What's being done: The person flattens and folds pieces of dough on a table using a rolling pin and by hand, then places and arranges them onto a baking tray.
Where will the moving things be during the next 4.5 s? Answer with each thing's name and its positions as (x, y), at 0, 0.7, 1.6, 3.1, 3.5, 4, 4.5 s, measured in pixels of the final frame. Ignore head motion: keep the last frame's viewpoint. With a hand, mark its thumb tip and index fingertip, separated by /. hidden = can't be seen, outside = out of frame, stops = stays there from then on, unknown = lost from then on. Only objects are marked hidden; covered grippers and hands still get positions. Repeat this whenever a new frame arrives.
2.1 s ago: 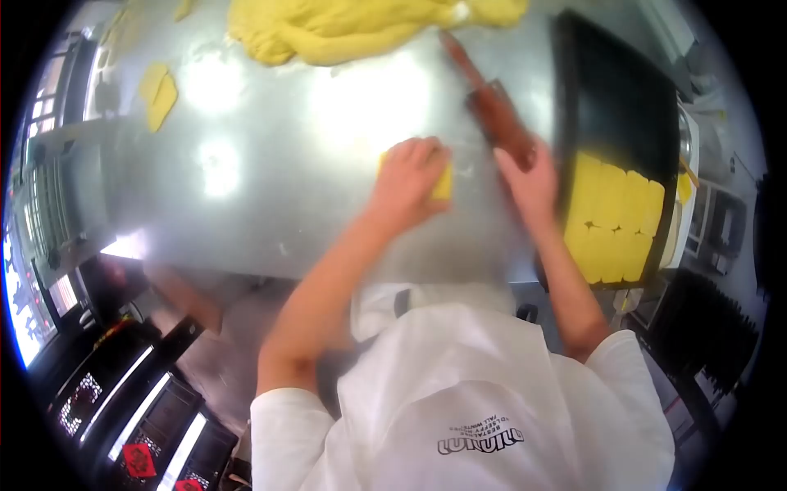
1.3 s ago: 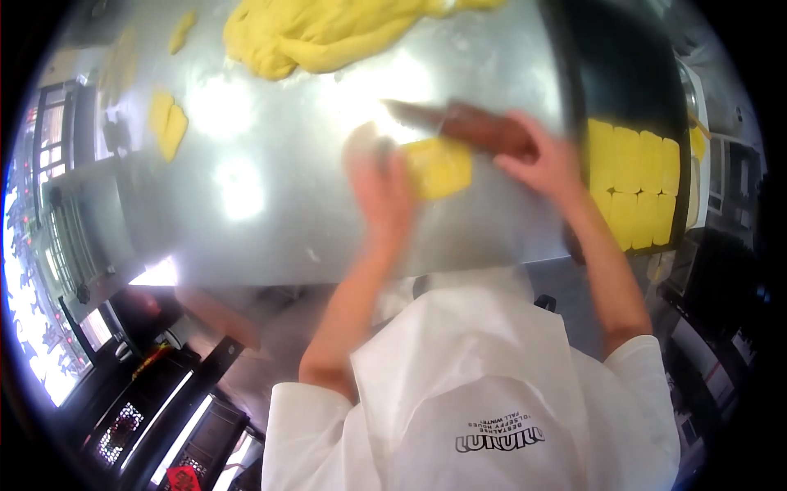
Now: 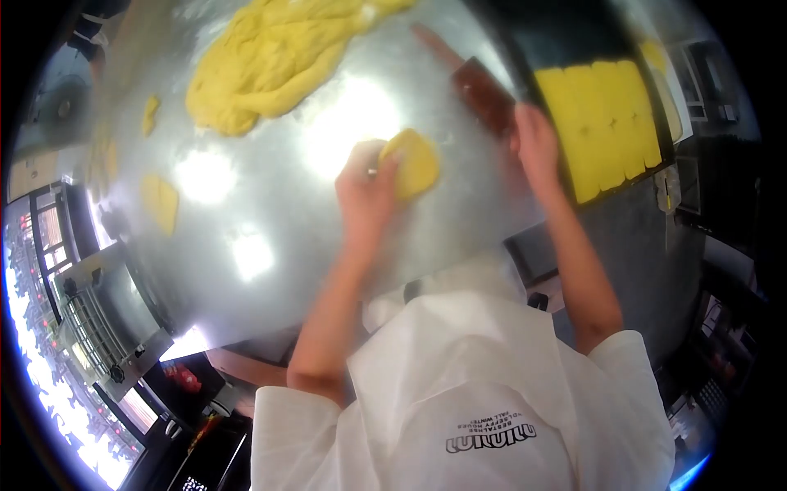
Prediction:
wooden rolling pin: (484, 97) (475, 101) (462, 101) (445, 103) (456, 99) (402, 168) (406, 173)
flat yellow dough piece: (409, 164) (405, 169) (399, 172) (390, 168) (404, 166) (398, 170) (398, 170)
left hand: (391, 156)/(388, 152) (406, 152)/(401, 135) (348, 160)/(330, 140) (376, 196)/(359, 174) (427, 166)/(384, 129) (331, 175)/(331, 175) (341, 179)/(341, 199)
right hand: (520, 109)/(513, 113) (509, 112)/(507, 111) (472, 129)/(494, 104) (427, 184)/(439, 154) (464, 126)/(486, 92) (423, 177)/(422, 136) (415, 176)/(415, 128)

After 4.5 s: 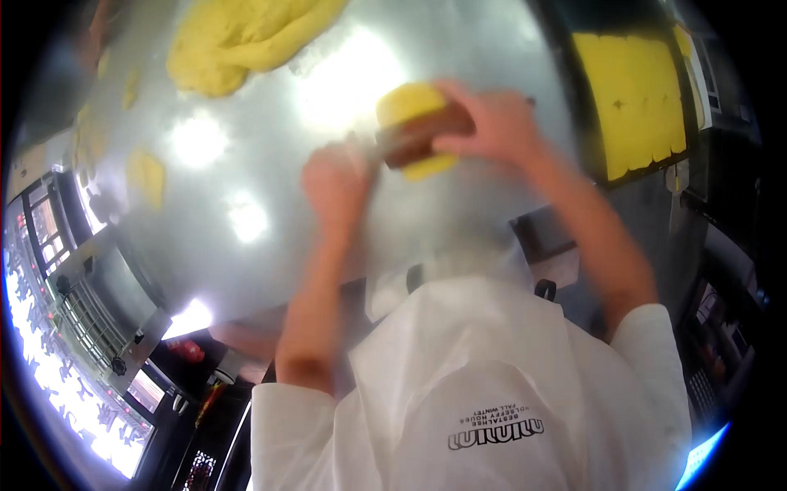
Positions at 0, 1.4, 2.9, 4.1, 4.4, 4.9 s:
wooden rolling pin: (425, 134) (511, 48) (501, 52) (505, 110) (489, 91) (417, 110)
flat yellow dough piece: (417, 129) (447, 133) (421, 138) stops
left hand: (347, 140)/(347, 162) (436, 158)/(428, 135) (448, 188)/(432, 129) (437, 135)/(387, 95) (429, 136)/(385, 98) (339, 108)/(334, 134)
right hand: (438, 138)/(439, 82) (519, 67)/(534, 56) (511, 72)/(531, 56) (506, 140)/(532, 103) (497, 125)/(520, 81) (433, 79)/(439, 57)

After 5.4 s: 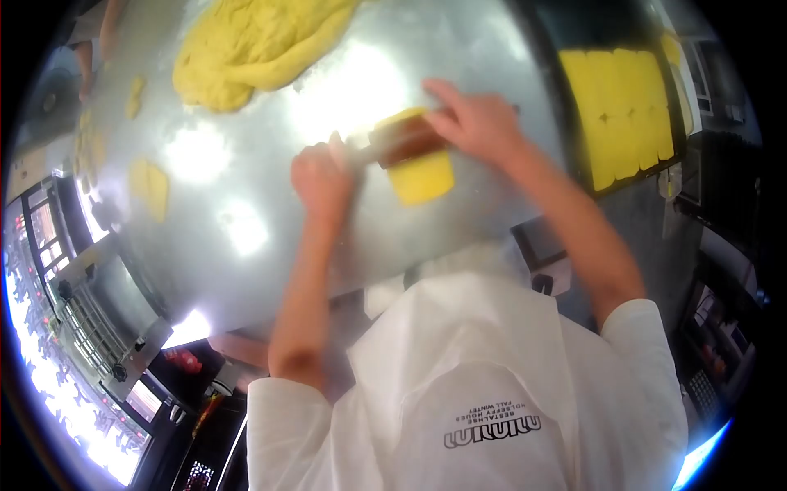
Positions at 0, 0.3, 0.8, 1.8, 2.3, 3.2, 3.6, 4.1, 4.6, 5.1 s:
wooden rolling pin: (413, 139) (432, 180) (491, 92) (491, 84) stops
left hand: (332, 142)/(332, 162) (356, 181)/(353, 197) (462, 212)/(438, 159) (426, 203)/(392, 151) (403, 204)/(408, 188) (401, 214)/(398, 188) (395, 212)/(392, 192) (382, 214)/(375, 188) (385, 212)/(379, 192) (371, 212)/(366, 192)
right hand: (427, 127)/(431, 86) (447, 193)/(450, 136) (519, 101)/(519, 89) (441, 185)/(458, 155) (441, 190)/(462, 160) (387, 119)/(400, 106) (383, 128)/(400, 107) (412, 167)/(428, 156) (410, 197)/(428, 184) (406, 159)/(406, 168)

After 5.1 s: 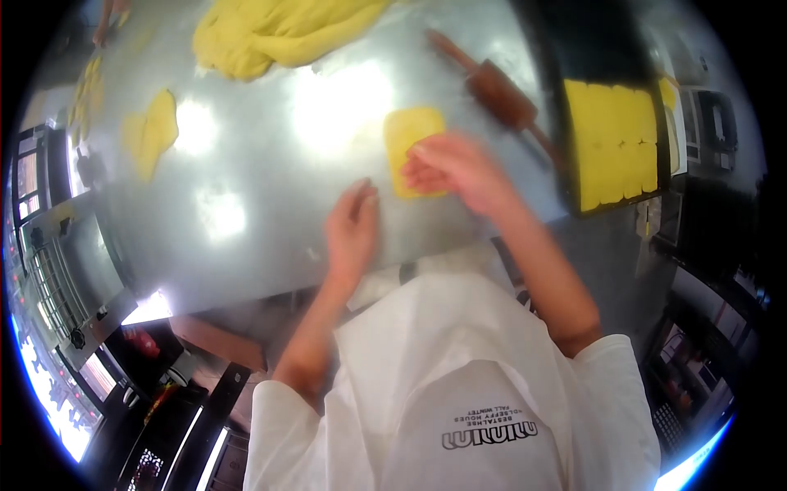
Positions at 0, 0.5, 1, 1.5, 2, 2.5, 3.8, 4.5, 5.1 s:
flat yellow dough piece: (416, 150) (416, 150) (421, 152) (466, 167) (581, 139) (603, 68) (569, 53) stops
left hand: (367, 200)/(364, 181) (366, 184)/(365, 170) (409, 117)/(402, 98) (460, 169)/(447, 160) (564, 124)/(567, 95) (602, 42)/(587, 39) (562, 26)/(562, 15) (570, 75)/(580, 67) (577, 99)/(578, 69)
right hand: (416, 149)/(411, 160) (419, 158)/(404, 163) (490, 166)/(477, 165) (496, 169)/(471, 174) (604, 138)/(582, 116) (617, 81)/(604, 79) (584, 73)/(587, 84) (584, 66)/(594, 70) (562, 32)/(563, 27)

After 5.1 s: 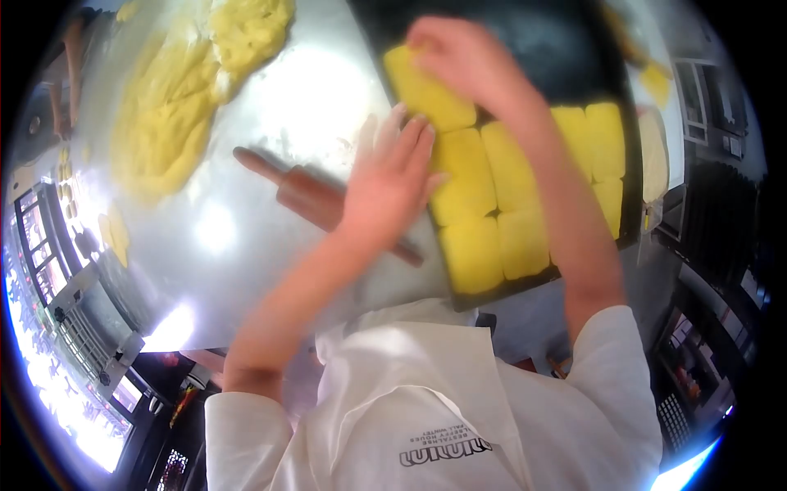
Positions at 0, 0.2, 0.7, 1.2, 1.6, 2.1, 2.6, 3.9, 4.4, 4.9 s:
wooden rolling pin: (320, 201) (320, 201) (320, 201) (320, 201) (320, 201) (320, 201) (278, 210) (310, 188) (286, 195) (282, 197)
flat yellow dough piece: (118, 232) (118, 232) (118, 232) (118, 232) (118, 232) (118, 232) (118, 232) (120, 255) (206, 275) (230, 264)
left hand: (433, 176)/(429, 130) (452, 160)/(423, 114) (456, 153)/(423, 107) (442, 107)/(415, 62) (355, 160)/(357, 121) (262, 270)/(252, 255) (200, 289)/(191, 277) (124, 256)/(119, 254) (198, 285)/(177, 270) (220, 261)/(212, 248)
right hand: (412, 65)/(418, 52) (392, 54)/(392, 45) (388, 42)/(389, 36) (452, 32)/(452, 21) (482, 79)/(474, 70) (317, 191)/(320, 146) (268, 238)/(276, 202) (302, 213)/(312, 183) (286, 218)/(284, 194) (284, 220)/(283, 196)

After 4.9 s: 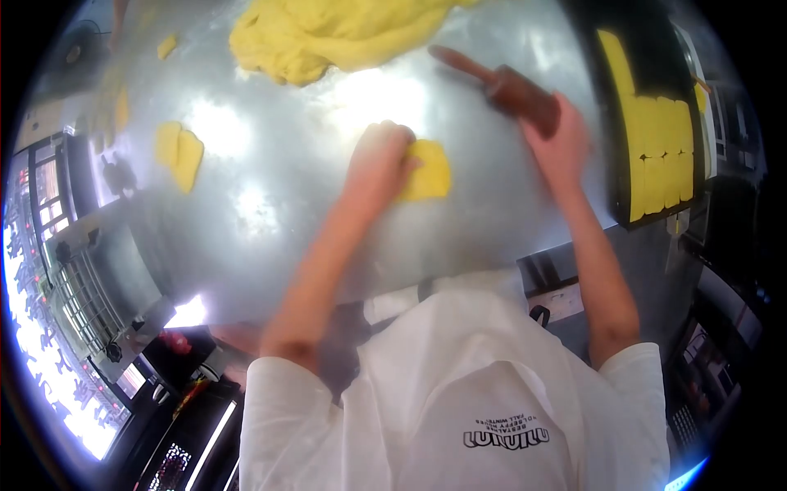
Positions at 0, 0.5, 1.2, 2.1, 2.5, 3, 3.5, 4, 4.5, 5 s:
wooden rolling pin: (524, 101) (524, 100) (522, 98) (508, 100) stops
flat yellow dough piece: (418, 171) (407, 174) (411, 176) (374, 178) stops
left hand: (412, 161)/(409, 141) (456, 190)/(421, 128) (419, 152)/(417, 136) (357, 155)/(349, 149) (348, 158)/(345, 150) (349, 160)/(349, 150) (364, 181)/(351, 153) (363, 183)/(347, 155) (371, 192)/(352, 164) (372, 192)/(354, 162)
right hand: (527, 121)/(555, 91) (526, 120)/(554, 92) (525, 118)/(552, 91) (384, 132)/(376, 123) (377, 143)/(374, 135) (377, 147)/(372, 138) (386, 161)/(368, 141) (387, 166)/(371, 140) (385, 156)/(372, 131) (375, 138)/(372, 130)

